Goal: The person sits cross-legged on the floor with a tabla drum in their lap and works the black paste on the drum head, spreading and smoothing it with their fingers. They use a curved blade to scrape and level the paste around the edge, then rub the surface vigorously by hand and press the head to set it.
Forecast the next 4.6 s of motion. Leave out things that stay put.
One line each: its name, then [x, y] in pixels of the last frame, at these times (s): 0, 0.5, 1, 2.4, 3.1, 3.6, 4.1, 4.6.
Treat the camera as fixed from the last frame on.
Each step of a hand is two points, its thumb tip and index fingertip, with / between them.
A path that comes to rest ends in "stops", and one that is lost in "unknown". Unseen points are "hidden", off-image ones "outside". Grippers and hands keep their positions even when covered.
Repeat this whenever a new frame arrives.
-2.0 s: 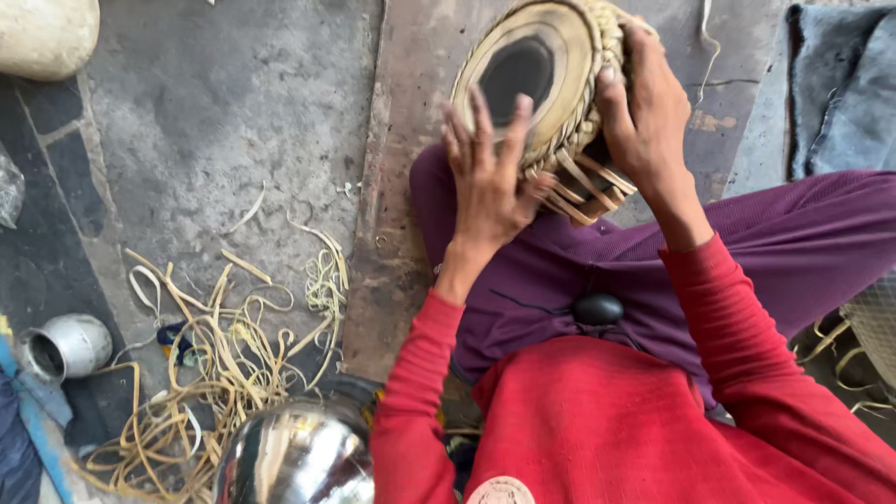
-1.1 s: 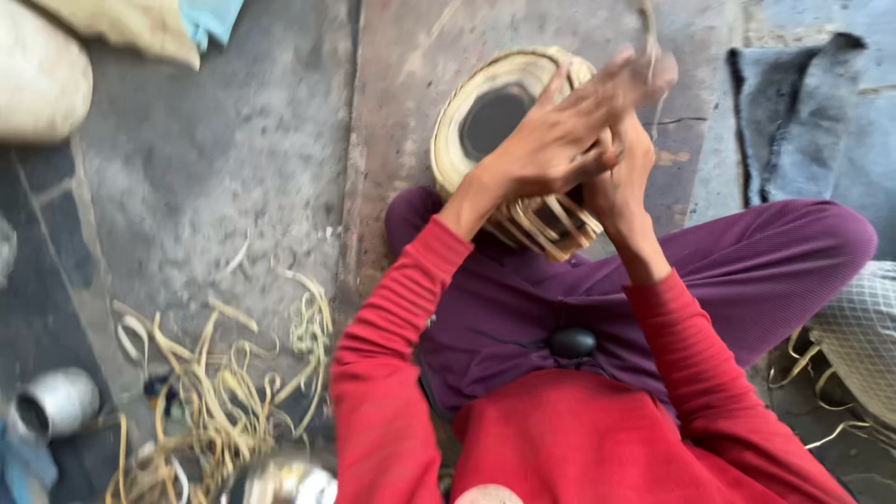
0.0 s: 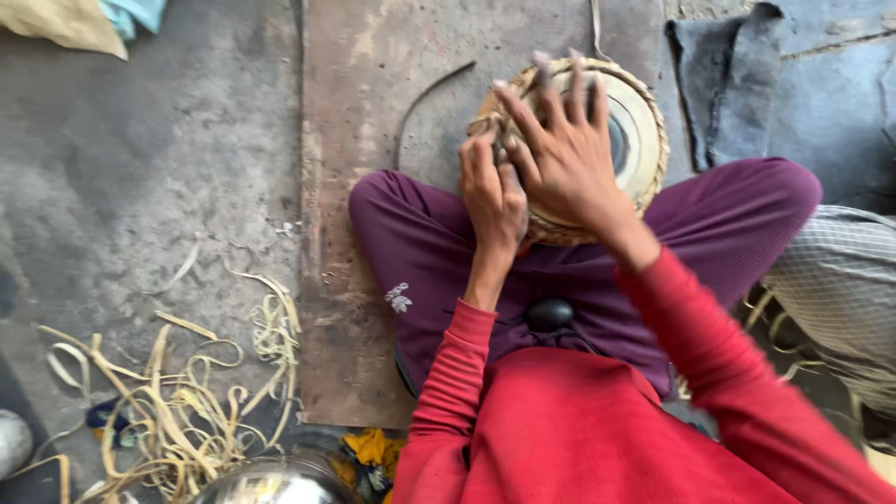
smooth black polishing stone: [549, 315] [549, 315] [549, 315] [549, 311] [623, 250] [641, 131] [574, 161] hidden
left hand: [502, 148]/[492, 121] [496, 150]/[487, 120] [611, 65]/outside [679, 270]/[723, 207] [618, 267]/[580, 234] [568, 66]/[556, 56] [588, 59]/[568, 56] [590, 54]/[570, 51]
right hand: [530, 137]/[533, 81] [511, 131]/[499, 77] [736, 169]/[737, 141] [544, 325]/[549, 287] [689, 198]/[668, 193] [674, 57]/[654, 58] [595, 123]/[597, 100] [650, 79]/[662, 52]

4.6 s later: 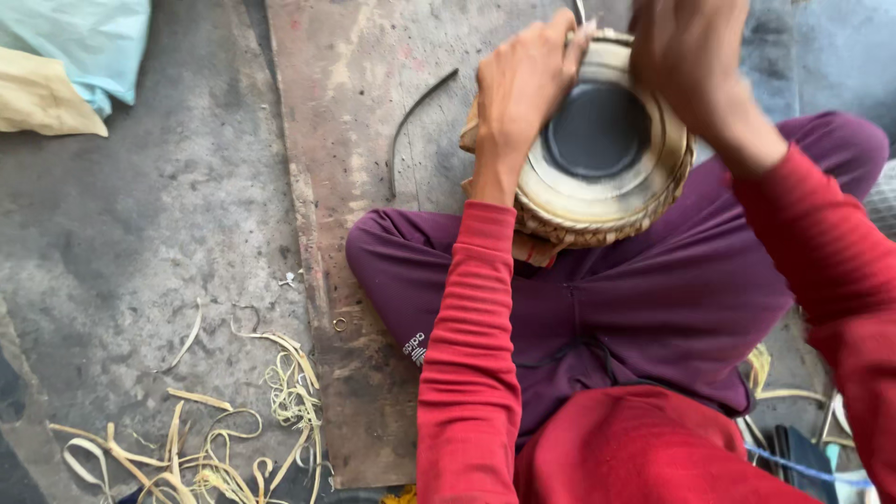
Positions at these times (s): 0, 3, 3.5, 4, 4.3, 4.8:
left hand: [585, 31]/[560, 35] [532, 59]/[524, 42] [523, 93]/[518, 63] [510, 92]/[504, 62] [506, 96]/[502, 69] [508, 100]/[503, 71]

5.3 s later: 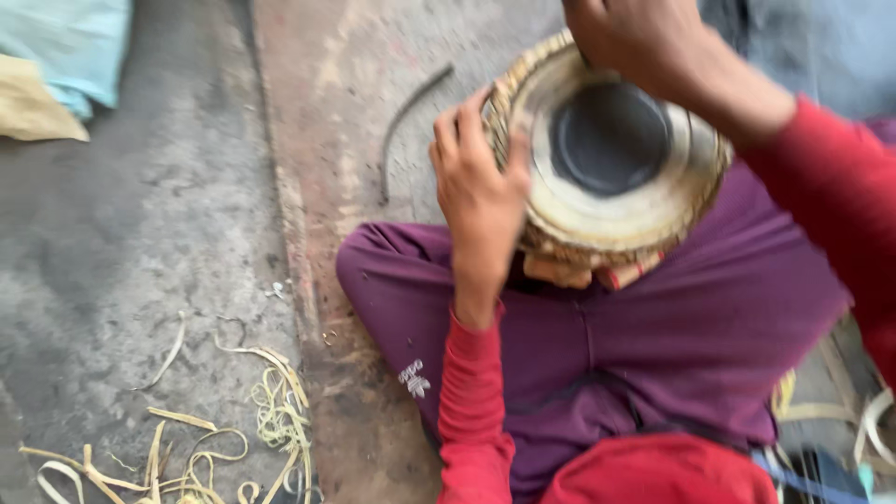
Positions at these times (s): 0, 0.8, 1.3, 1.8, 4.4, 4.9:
tabla drum with black centre patch: [610, 137] [590, 145] [578, 149] [539, 159] [548, 150] [555, 152]
left hand: [534, 124]/[491, 85] [624, 98]/[625, 89] [589, 37]/[572, 73] [604, 78]/[585, 110] [501, 60]/[505, 87] [599, 112]/[596, 137]
right hand: [591, 29]/[595, 22] [688, 42]/[639, 27] [662, 60]/[632, 33] [625, 64]/[615, 46] [632, 54]/[626, 34] [643, 59]/[629, 45]

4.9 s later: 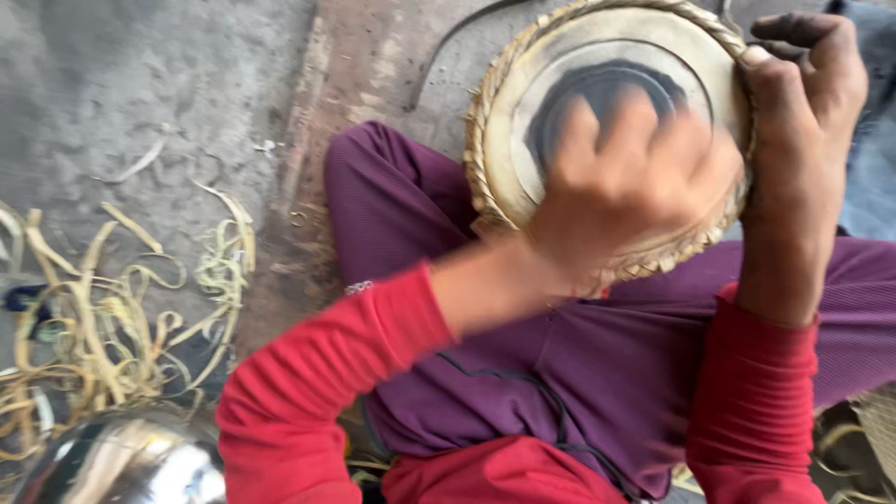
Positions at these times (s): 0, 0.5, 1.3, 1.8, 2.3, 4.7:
tabla drum with black centre patch: [606, 133] [591, 118] [571, 109] [582, 104] [603, 128] [665, 144]
left hand: [677, 105]/[659, 134] [606, 35]/[599, 68] outside/[525, 23] outside/[591, 9] [575, 25]/[573, 20] [798, 146]/outside
right hand: [760, 67]/[754, 43] [738, 37]/[738, 22] [722, 23]/[721, 5] [728, 20]/[728, 5] [753, 50]/[749, 24] [862, 416]/[867, 401]

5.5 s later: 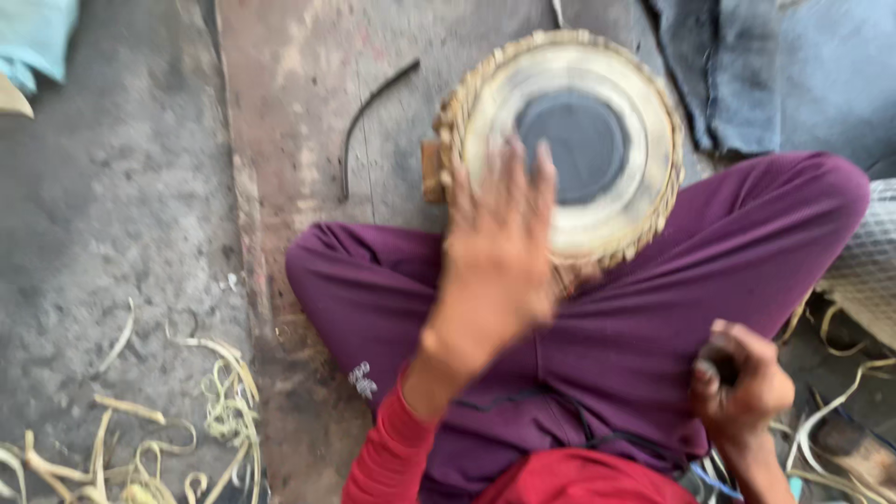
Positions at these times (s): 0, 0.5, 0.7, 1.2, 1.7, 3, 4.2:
tabla drum with black centre patch: [571, 147] [571, 147] [571, 147] [591, 148] [600, 152] [570, 156] [570, 158]
smooth black polishing stone: [720, 365] [779, 290] [754, 261] [659, 151] [556, 169] hidden hidden
left hand: [625, 292]/[581, 188] [695, 449]/[746, 396] [631, 220]/[647, 150] [562, 111]/[525, 34] [552, 108]/[527, 41] [517, 99]/[507, 55] [506, 100]/[496, 57]
right hand: [708, 351]/[741, 320] [767, 267]/[786, 266] [894, 180]/[863, 170] [750, 133]/[699, 70] [550, 169]/[548, 100] [506, 173]/[516, 107] [533, 134]/[530, 96]

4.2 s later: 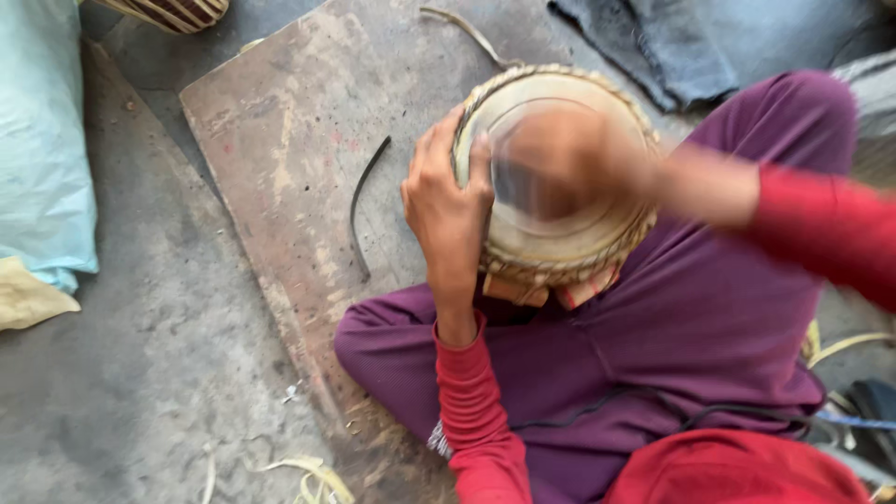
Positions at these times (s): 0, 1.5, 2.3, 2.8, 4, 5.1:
tabla drum with black centre patch: [554, 162] [550, 164] [555, 167] [553, 167] [558, 179] [560, 185]
left hand: [479, 137]/[456, 107] [446, 146]/[440, 123] [449, 147]/[437, 127] [458, 142]/[437, 129] [453, 148]/[424, 125] [461, 151]/[454, 121]
right hand: [514, 155]/[499, 126] [490, 120]/[481, 103] [478, 204]/[465, 193] [485, 115]/[479, 107] [487, 221]/[483, 219] [492, 113]/[493, 120]

